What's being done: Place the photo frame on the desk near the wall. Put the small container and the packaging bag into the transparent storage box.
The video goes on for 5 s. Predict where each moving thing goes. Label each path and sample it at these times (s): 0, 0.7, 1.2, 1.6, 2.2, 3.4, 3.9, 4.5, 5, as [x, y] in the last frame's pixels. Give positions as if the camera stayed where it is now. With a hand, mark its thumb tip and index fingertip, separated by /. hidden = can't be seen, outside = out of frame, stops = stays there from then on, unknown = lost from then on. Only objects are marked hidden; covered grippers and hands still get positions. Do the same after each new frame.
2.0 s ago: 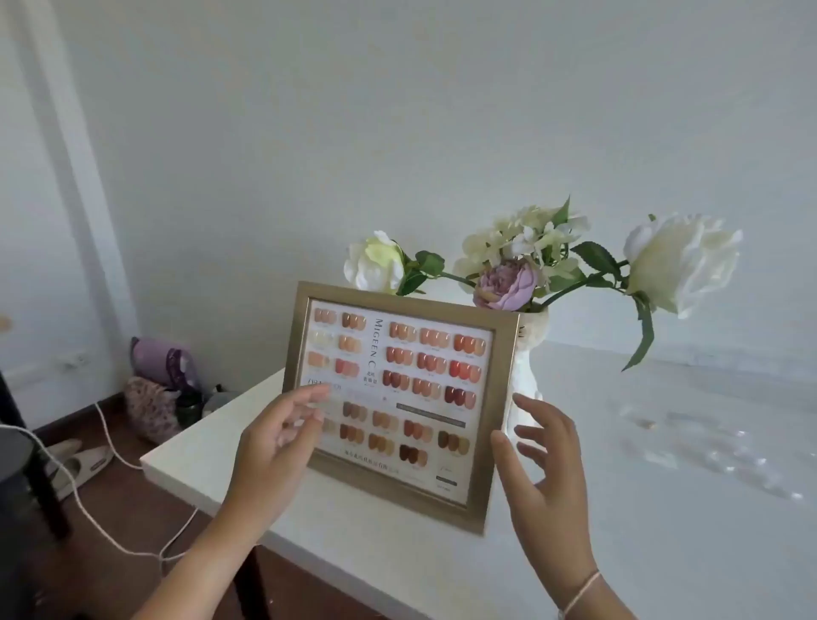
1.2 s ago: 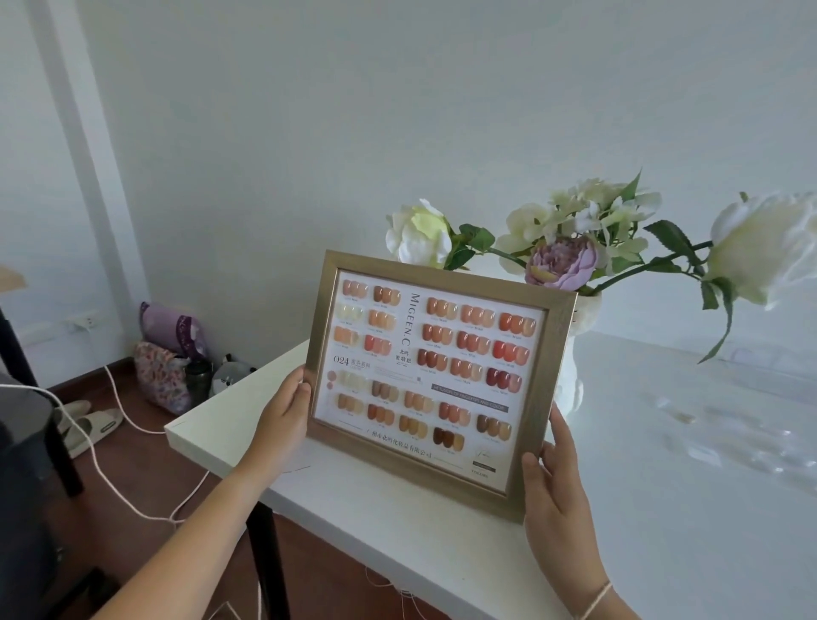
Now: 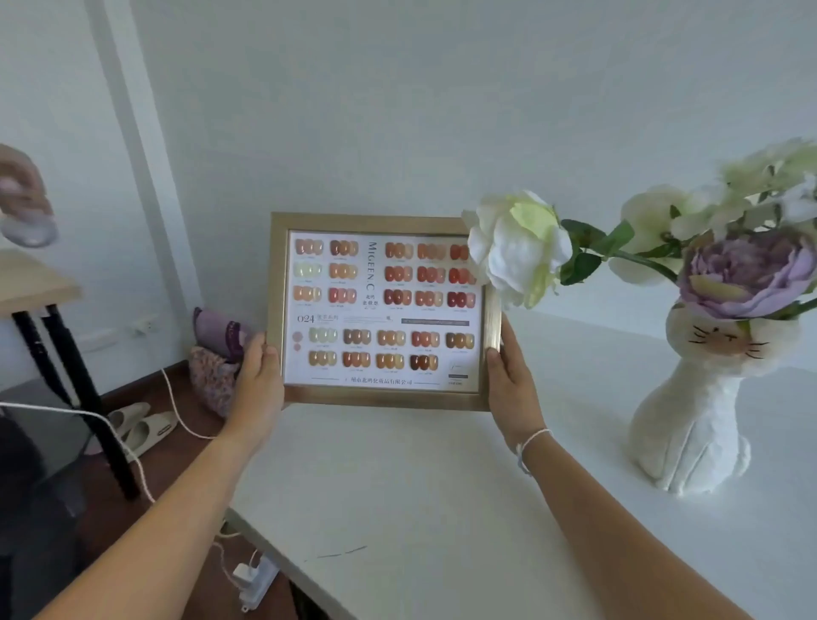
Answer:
gold photo frame with nail colour chart: [383, 311] [503, 287] [508, 287] [507, 288] [510, 291] [521, 310] stops
left hand: [270, 345]/[285, 329] [414, 302]/[425, 288] [422, 302]/[431, 290] [421, 305]/[433, 294] [421, 311]/[437, 299] [411, 378]/[414, 356] [658, 506]/[671, 470] outside outside
right hand: [493, 346]/[497, 310] [591, 319]/[600, 296] [593, 323]/[578, 320] [591, 332]/[579, 341] [598, 340]/[586, 343] [567, 427]/[577, 391] outside outside outside

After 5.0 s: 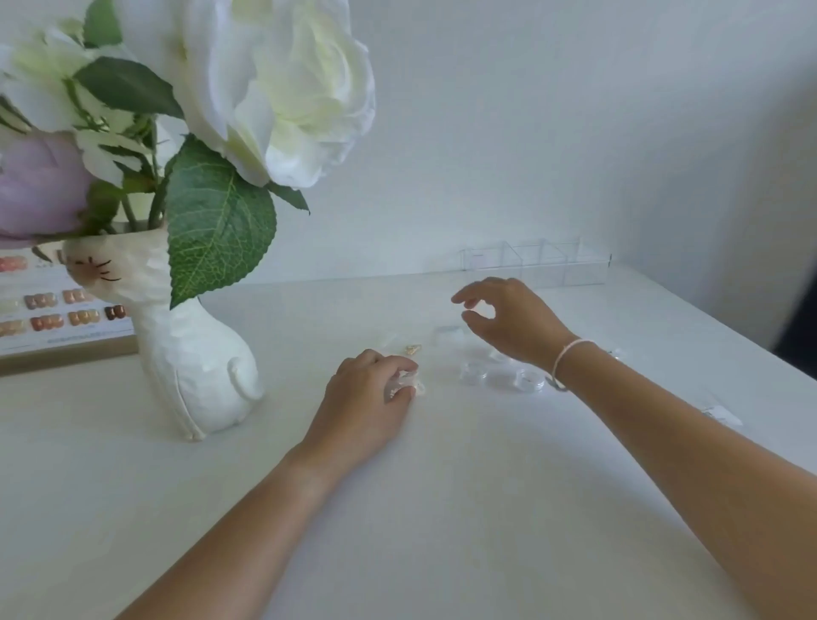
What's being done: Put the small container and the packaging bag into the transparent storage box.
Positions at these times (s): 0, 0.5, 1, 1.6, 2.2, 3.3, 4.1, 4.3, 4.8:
small clear bag with pale charms: [408, 385] [396, 374] [414, 311] [491, 242] hidden hidden hidden hidden hidden
small clear bag with silver charms: [449, 335] [454, 339] [512, 269] [553, 260] [554, 264] [499, 246] [496, 287] stops
small clear bag with orange charms: [408, 349] [408, 349] [408, 349] [408, 349] [408, 349] [408, 349] [411, 317] [429, 274] [487, 240]
left hand: [410, 381]/[418, 359] [388, 376]/[416, 362] [410, 321]/[438, 296] [480, 226]/[496, 220] [453, 243]/[466, 217] [382, 334]/[413, 313] [386, 301]/[394, 277] [402, 273]/[404, 245] [467, 236]/[467, 224]
right hand: [464, 311]/[451, 300] [450, 343]/[443, 339] [520, 258]/[503, 252] [568, 251]/[553, 241] [570, 252]/[556, 243] [505, 229]/[491, 233] [551, 272]/[530, 275] [545, 305]/[529, 301] [567, 339]/[548, 321]

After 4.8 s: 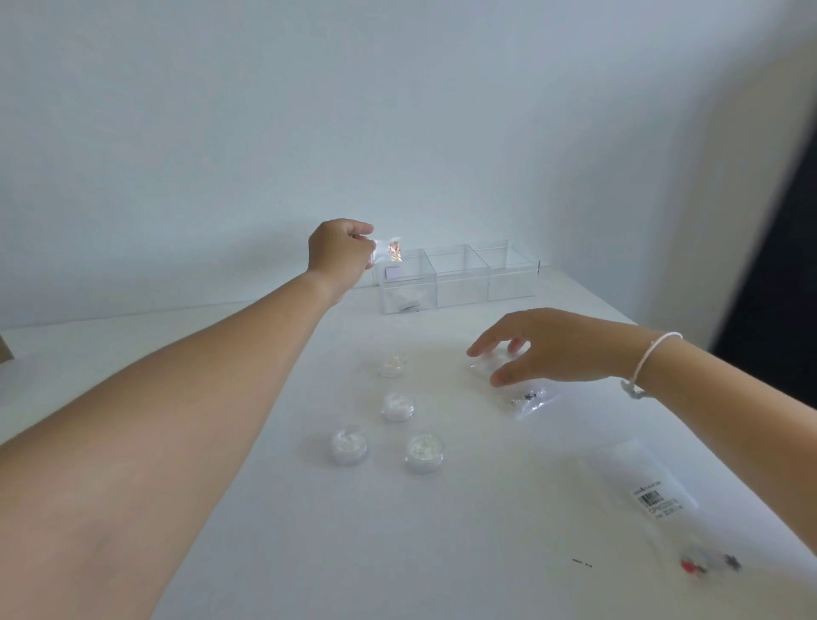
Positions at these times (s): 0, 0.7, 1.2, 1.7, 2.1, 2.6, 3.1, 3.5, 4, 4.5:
small clear bag with orange charms: [392, 251] [415, 270] [409, 283] [404, 295] stops
small clear bag with dark star charms: [517, 390] [524, 387] [530, 385] [561, 348] [560, 332] [539, 261] [507, 261] [503, 287] hidden hidden
clear barcode bag with coloured stars: [664, 509] [664, 509] [664, 509] [664, 509] [624, 489] [510, 349] [475, 255] [497, 211] [496, 260] [508, 287]
left hand: [365, 247]/[368, 231] [388, 248]/[399, 246] [460, 289]/[474, 293] [674, 491]/[623, 431] [627, 474]/[599, 427] [497, 316]/[513, 308] [459, 223]/[476, 216] [472, 186]/[490, 177] [475, 229]/[484, 225] [446, 237]/[452, 227]
right hand: [482, 379]/[459, 355] [491, 387]/[480, 367] [523, 355]/[522, 352] [569, 313]/[568, 310] [575, 298]/[574, 297] [569, 232]/[554, 231] [513, 231]/[497, 234] [550, 237]/[527, 235] [562, 291]/[551, 290] [543, 304]/[545, 298]

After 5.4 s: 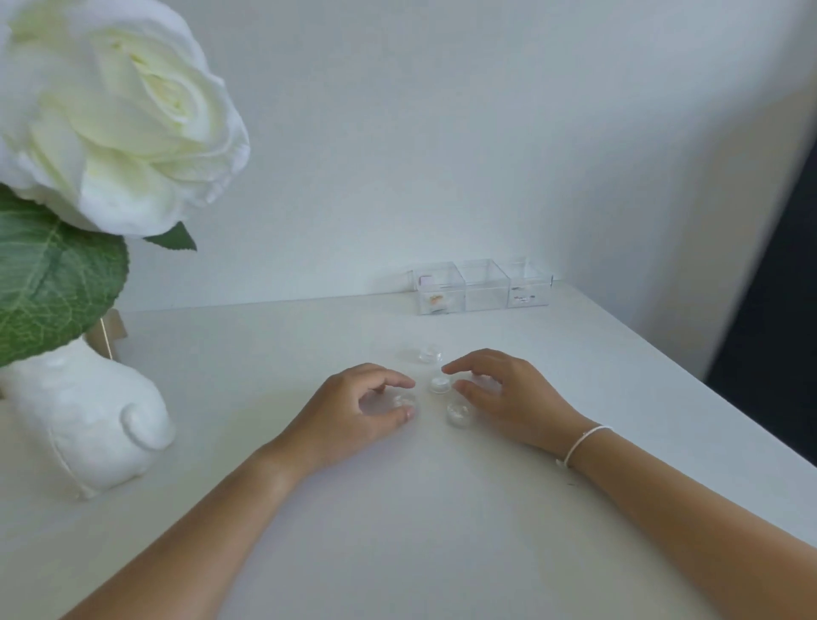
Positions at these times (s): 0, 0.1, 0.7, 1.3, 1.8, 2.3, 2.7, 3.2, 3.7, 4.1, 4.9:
small round clear jar: [405, 404] [404, 405] [398, 385] [459, 256] hidden hidden hidden hidden hidden hidden hidden
small round clear jar: [439, 384] [439, 384] [450, 374] [494, 285] [511, 285] [509, 288] [511, 280] [482, 274] [482, 287] hidden hidden
left hand: [415, 410]/[420, 388] [419, 417]/[423, 394] [410, 391]/[412, 382] [469, 257]/[467, 253] [476, 279]/[474, 271] [469, 253]/[470, 253] [433, 288]/[422, 267] [431, 291]/[418, 265] [432, 291]/[418, 264] [429, 293]/[418, 270] [437, 359]/[443, 343]
right hand: [453, 381]/[437, 371] [457, 380]/[438, 370] [445, 374]/[445, 369] [492, 285]/[493, 282] [509, 286]/[509, 280] [506, 287]/[508, 283] [507, 281]/[508, 275] [479, 271]/[478, 268] [481, 275]/[482, 276] [450, 344]/[444, 340] [444, 414]/[435, 391]

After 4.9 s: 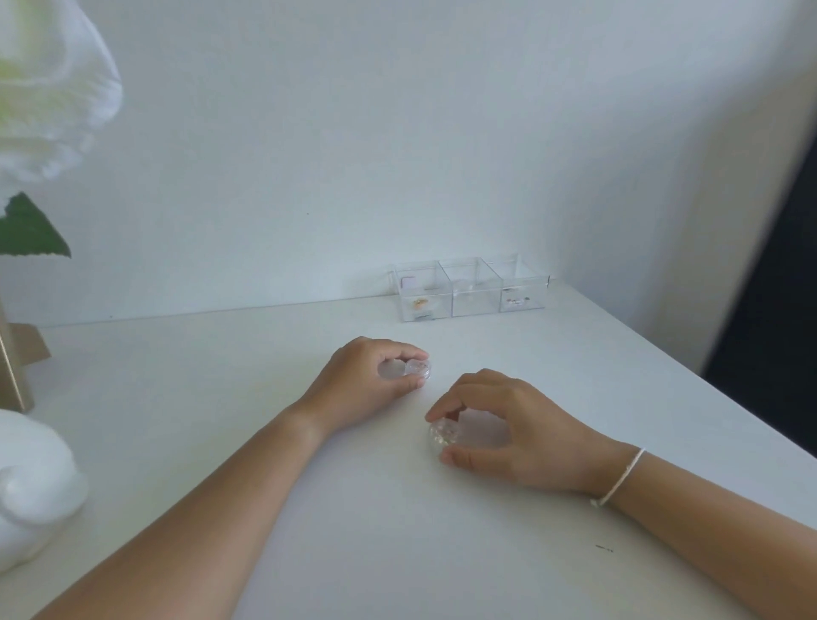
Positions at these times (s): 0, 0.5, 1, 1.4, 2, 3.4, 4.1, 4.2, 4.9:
small round clear jar: [416, 369] [423, 315] [471, 256] [463, 289] [457, 298] stops
small round clear jar: [443, 435] [502, 322] [522, 286] [516, 287] [515, 288] [503, 273] [479, 298] stops
left hand: [423, 378]/[430, 358] [434, 322]/[439, 308] [480, 260]/[478, 254] [466, 294]/[466, 289] [469, 299]/[458, 291] [411, 275]/[406, 264] [418, 277]/[407, 263] [417, 277]/[407, 263] [402, 285]/[395, 276]
right hand: [434, 452]/[423, 422] [495, 334]/[495, 312] [511, 293]/[519, 282] [510, 294]/[517, 284] [509, 294]/[515, 285] [497, 278]/[499, 271] [474, 296]/[476, 292] [475, 298]/[476, 295] [485, 337]/[482, 328]

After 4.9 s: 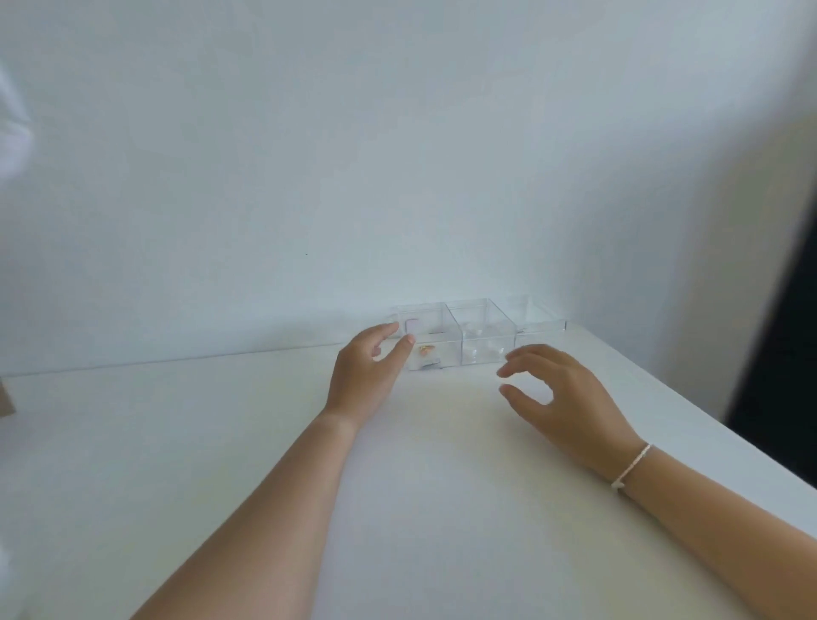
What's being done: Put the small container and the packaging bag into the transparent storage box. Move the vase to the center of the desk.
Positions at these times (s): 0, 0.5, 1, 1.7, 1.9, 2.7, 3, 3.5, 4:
white cat vase with flowers: hidden outside outside outside outside [158, 387] [229, 344] [248, 331] [247, 332]
left hand: [408, 334]/[400, 322] [296, 515]/[312, 467] outside outside outside [124, 453]/[121, 382] [205, 395]/[197, 341] [228, 377]/[222, 331] [227, 377]/[220, 332]
right hand: [503, 394]/[500, 384] [419, 551]/[421, 505] outside outside outside [165, 460]/[192, 377] [241, 400]/[258, 336] [262, 382]/[276, 323] [265, 380]/[280, 324]

